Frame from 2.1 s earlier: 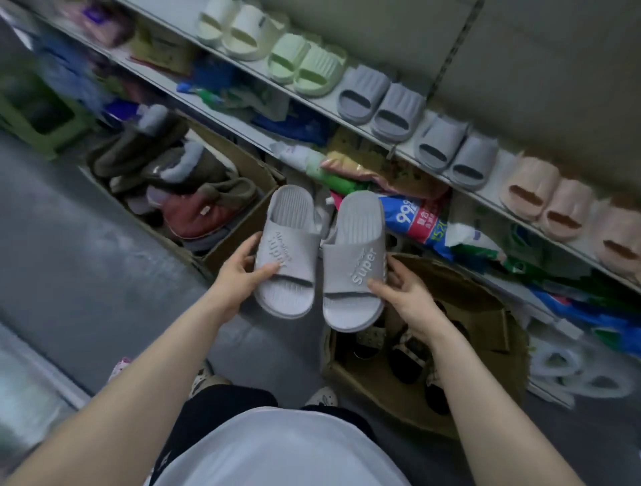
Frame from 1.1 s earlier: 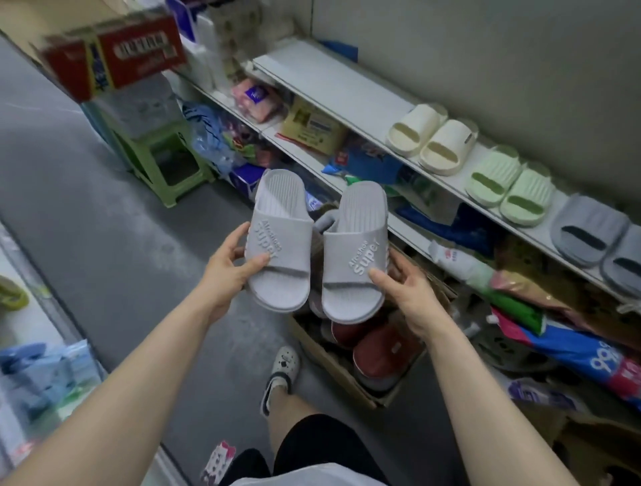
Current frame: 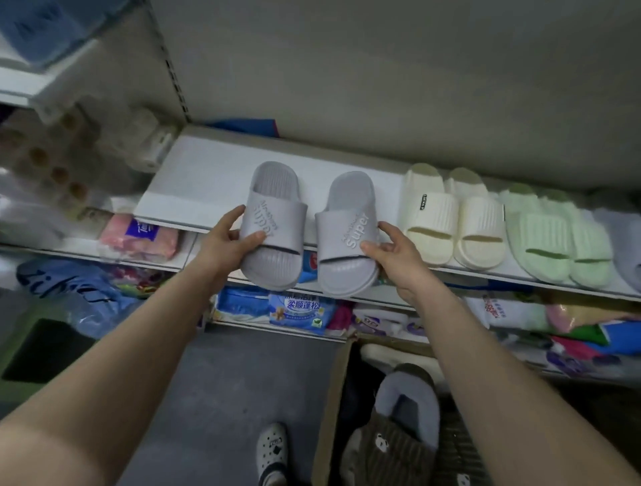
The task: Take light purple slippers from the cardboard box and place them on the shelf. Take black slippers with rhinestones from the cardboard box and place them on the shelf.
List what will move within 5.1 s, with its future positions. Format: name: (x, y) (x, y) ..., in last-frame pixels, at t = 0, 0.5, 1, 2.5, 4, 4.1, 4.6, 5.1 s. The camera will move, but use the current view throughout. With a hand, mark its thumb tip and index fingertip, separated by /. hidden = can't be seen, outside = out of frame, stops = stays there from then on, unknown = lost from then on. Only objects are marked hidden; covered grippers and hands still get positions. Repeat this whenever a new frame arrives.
light purple slide slipper: (273, 225) (290, 209) (303, 192) hidden hidden hidden hidden hidden
light purple slide slipper: (348, 233) (343, 216) (347, 200) hidden hidden hidden hidden hidden
black slipper with rhinestones: (624, 432) (624, 432) (624, 432) (624, 432) (576, 459) (599, 463) (636, 445) (625, 448)
left hand: (263, 235)/(247, 209) (287, 223)/(273, 187) (303, 210)/(294, 172) outside outside outside outside outside
right hand: (360, 244)/(376, 223) (348, 226)/(369, 199) (341, 213)/(364, 176) outside outside outside outside outside

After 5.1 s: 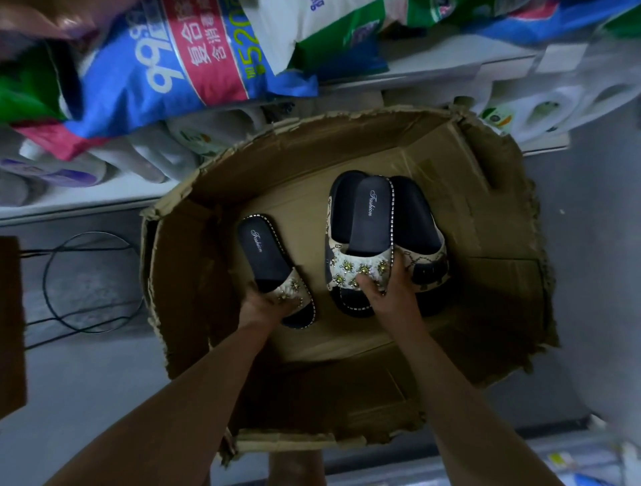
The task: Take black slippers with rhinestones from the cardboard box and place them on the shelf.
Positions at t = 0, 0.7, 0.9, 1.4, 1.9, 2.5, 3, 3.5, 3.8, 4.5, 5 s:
black slipper with rhinestones: (275, 271) (284, 287) (237, 341) outside hidden hidden hidden hidden hidden hidden hidden
black slipper with rhinestones: (366, 246) (367, 278) (352, 333) hidden hidden hidden hidden hidden hidden hidden hidden
left hand: (299, 303)/(265, 288) (278, 310)/(262, 287) (226, 368)/(219, 327) outside unknown
right hand: (356, 272)/(394, 244) (374, 300)/(403, 260) (374, 343)/(399, 291) outside unknown

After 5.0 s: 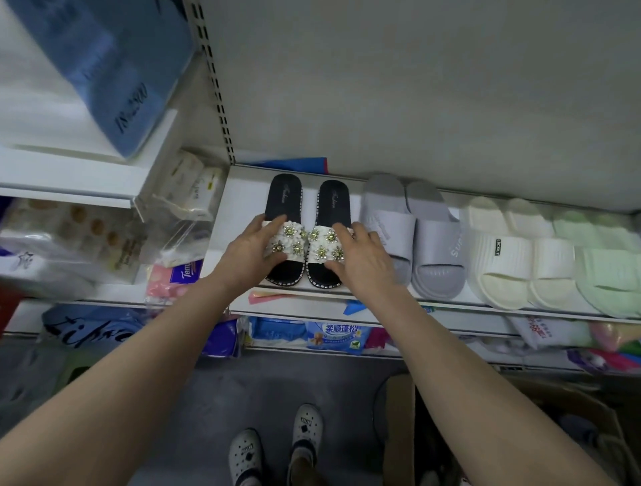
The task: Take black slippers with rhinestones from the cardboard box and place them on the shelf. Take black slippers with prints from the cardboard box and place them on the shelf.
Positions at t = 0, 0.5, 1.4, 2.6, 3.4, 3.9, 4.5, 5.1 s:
left hand: (284, 253)/(283, 213) (286, 255)/(287, 219) outside outside outside outside outside outside
right hand: (328, 260)/(338, 224) (333, 261)/(341, 221) outside outside outside outside outside outside

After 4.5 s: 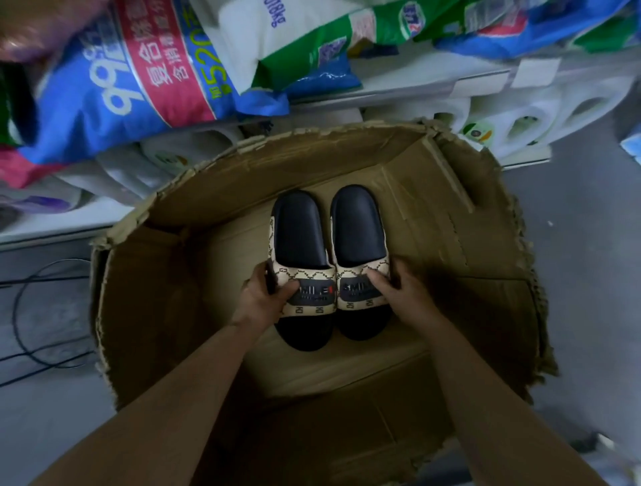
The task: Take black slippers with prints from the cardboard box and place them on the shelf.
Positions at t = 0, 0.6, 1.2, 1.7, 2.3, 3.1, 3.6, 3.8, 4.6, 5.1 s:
black slipper with printed beige strap: (302, 271) (253, 333) hidden hidden hidden hidden hidden hidden hidden hidden
black slipper with printed beige strap: (360, 263) (359, 306) outside hidden hidden hidden hidden hidden hidden hidden
left hand: (296, 280)/(277, 262) (235, 354)/(215, 308) unknown
right hand: (371, 270)/(388, 259) (393, 316)/(411, 279) outside unknown

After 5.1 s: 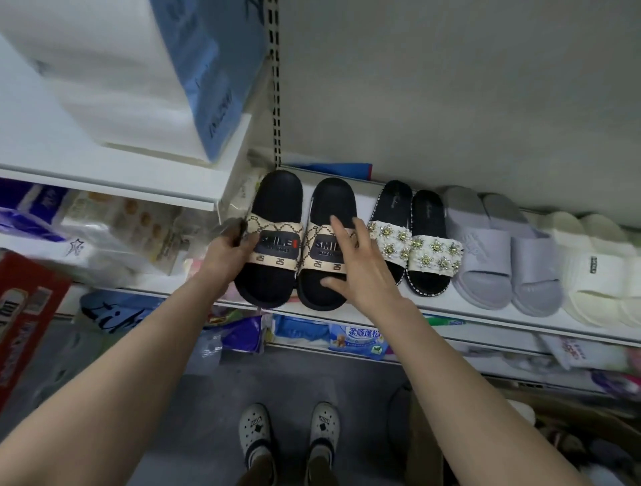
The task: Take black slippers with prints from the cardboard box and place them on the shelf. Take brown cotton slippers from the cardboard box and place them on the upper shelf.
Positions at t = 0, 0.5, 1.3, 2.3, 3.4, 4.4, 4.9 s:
black slipper with printed beige strap: (271, 238) (282, 228) (278, 214) stops
black slipper with printed beige strap: (327, 243) (329, 239) (328, 219) stops
brown cotton slipper with bear logo: outside outside outside outside (519, 472) outside outside
left hand: (256, 235)/(256, 223) (289, 246)/(281, 204) (337, 298)/(346, 273) outside outside/(495, 457) outside/(583, 461) outside
right hand: (323, 280)/(335, 219) (333, 262)/(334, 213) (402, 338)/(407, 301) outside outside outside outside

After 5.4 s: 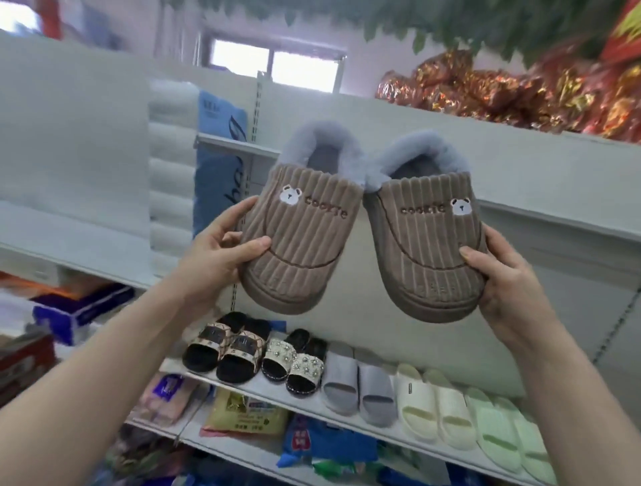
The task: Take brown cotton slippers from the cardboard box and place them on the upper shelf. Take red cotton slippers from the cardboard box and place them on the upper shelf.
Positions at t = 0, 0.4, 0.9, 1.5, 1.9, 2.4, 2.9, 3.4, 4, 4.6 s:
brown cotton slipper with bear logo: (301, 218) (240, 118) (235, 111) (233, 113) (231, 112) (233, 122) hidden hidden hidden hidden
brown cotton slipper with bear logo: (426, 228) (326, 117) (285, 124) (269, 122) (269, 122) (277, 132) hidden hidden hidden hidden
left hand: (268, 245)/(264, 200) (218, 125)/(226, 117) (243, 109)/(234, 98) (249, 136)/(252, 119) (247, 137)/(250, 120) (269, 210)/(277, 192) (356, 438)/(361, 419) outside outside outside
right hand: (461, 252)/(455, 222) (357, 131)/(355, 118) (308, 109)/(318, 116) (269, 140)/(284, 128) (270, 141)/(286, 129) (316, 224)/(331, 203) outside outside outside outside

